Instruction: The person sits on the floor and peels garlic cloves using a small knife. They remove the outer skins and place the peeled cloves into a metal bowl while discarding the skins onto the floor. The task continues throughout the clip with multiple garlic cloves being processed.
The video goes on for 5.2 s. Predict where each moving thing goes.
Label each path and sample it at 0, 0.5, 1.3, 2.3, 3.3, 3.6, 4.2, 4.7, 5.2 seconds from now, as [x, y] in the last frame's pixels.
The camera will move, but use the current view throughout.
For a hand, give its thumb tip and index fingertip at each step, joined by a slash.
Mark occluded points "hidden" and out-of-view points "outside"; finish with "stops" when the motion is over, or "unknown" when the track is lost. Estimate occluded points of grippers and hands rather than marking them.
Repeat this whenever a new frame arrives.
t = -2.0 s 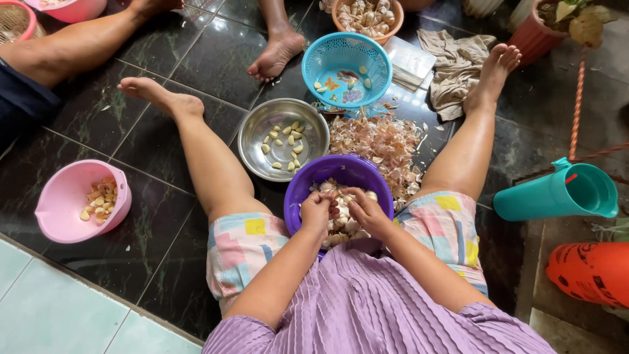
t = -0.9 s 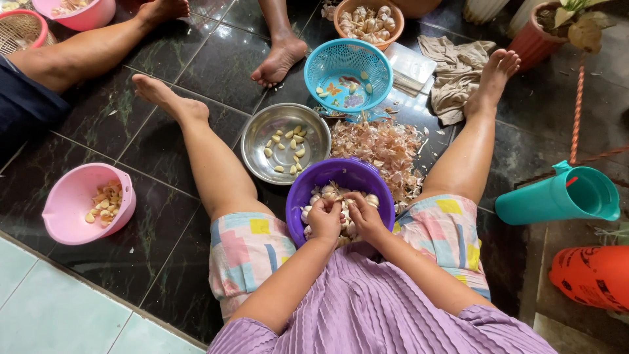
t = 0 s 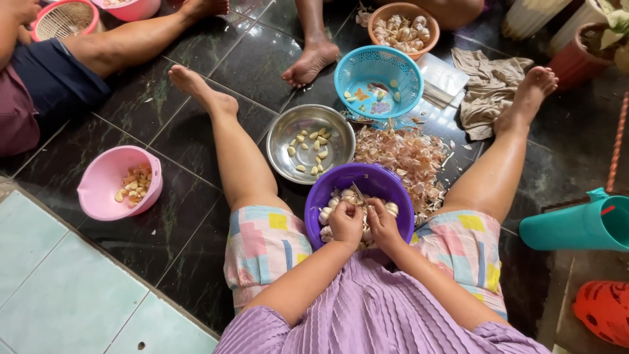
small knife: [360, 197] [361, 195] [368, 198] [373, 197] [364, 204] [366, 202] [366, 201] stops
left hand: [357, 207]/[356, 211] [358, 207]/[355, 211] [360, 206]/[362, 204] [369, 217]/[368, 206] [360, 205]/[354, 192] stops

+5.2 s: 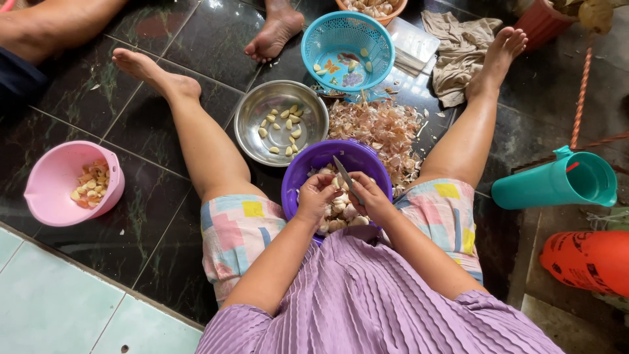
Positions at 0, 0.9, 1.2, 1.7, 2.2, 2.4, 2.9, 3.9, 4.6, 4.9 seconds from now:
small knife: [347, 179] [345, 180] [344, 181] [342, 182] [343, 180] [340, 181] [364, 171] [408, 143] [402, 152] [401, 149]
garlic clove: [335, 182] [334, 182] [334, 183] [332, 185] [334, 182] [335, 184] [321, 182] [321, 180] hidden hidden
left hand: [338, 185]/[334, 176] [343, 188]/[336, 182] [339, 189]/[337, 184] [340, 189]/[336, 186] [337, 187]/[336, 180] [336, 184]/[335, 179] [318, 181]/[322, 174] [317, 177]/[321, 171] [333, 208]/[335, 192] [325, 204]/[325, 186]
right hand: [356, 182]/[345, 177] [353, 184]/[342, 179] [353, 185]/[342, 179] [351, 186]/[341, 181] [353, 185]/[342, 180] [350, 186]/[339, 182] [369, 172]/[362, 163] [403, 158]/[417, 139] [395, 159]/[404, 140] [396, 160]/[404, 142]

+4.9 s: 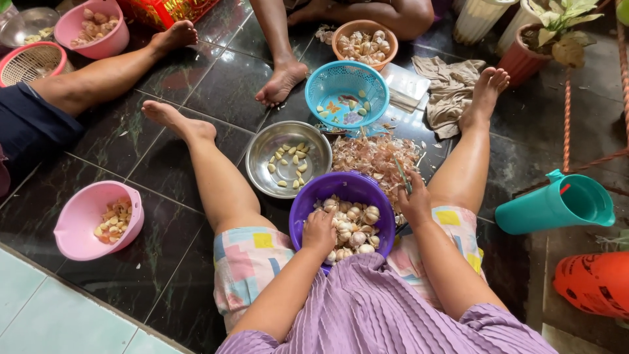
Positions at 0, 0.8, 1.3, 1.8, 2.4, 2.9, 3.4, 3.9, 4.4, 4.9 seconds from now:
small knife: [403, 176] [353, 210] [383, 198] [359, 214] [365, 201] [353, 205] [349, 215] [348, 216] [343, 213] [344, 211]
left hand: [334, 231]/[334, 214] [335, 224]/[333, 215] [308, 215]/[312, 207] [322, 223]/[324, 213] [319, 219]/[322, 211] [337, 217]/[338, 214] stops
right hand: [398, 186]/[405, 169] [360, 224]/[361, 204] [373, 212]/[377, 197] [369, 230]/[364, 209] [368, 223]/[371, 188] [352, 216]/[352, 188] [352, 222]/[340, 213] [352, 221]/[341, 213] stops

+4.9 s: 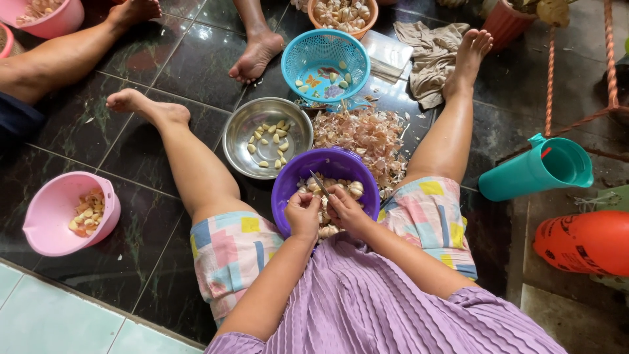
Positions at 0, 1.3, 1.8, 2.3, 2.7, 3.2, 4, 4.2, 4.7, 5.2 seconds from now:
left hand: [316, 195]/[313, 195] [317, 192]/[316, 188] [316, 191]/[314, 192] [319, 190]/[314, 196] [317, 188]/[316, 190] [319, 198]/[316, 194] [316, 199]/[306, 175] [316, 199]/[305, 175] [313, 194]/[296, 171] [317, 200]/[297, 167]

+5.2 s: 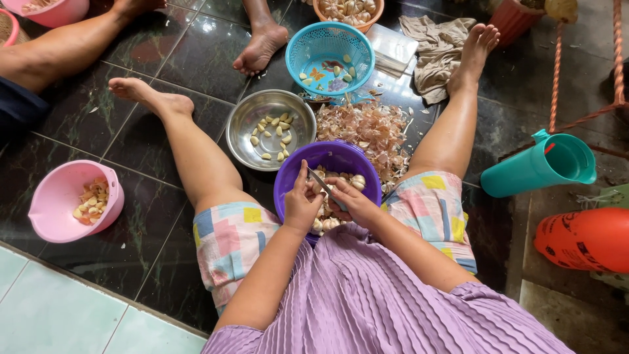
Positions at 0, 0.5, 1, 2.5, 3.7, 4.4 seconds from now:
left hand: [320, 194]/[300, 160] [323, 195]/[287, 162] [313, 188]/[295, 162] [315, 180]/[314, 186] [320, 186]/[310, 180] [320, 186]/[313, 180]

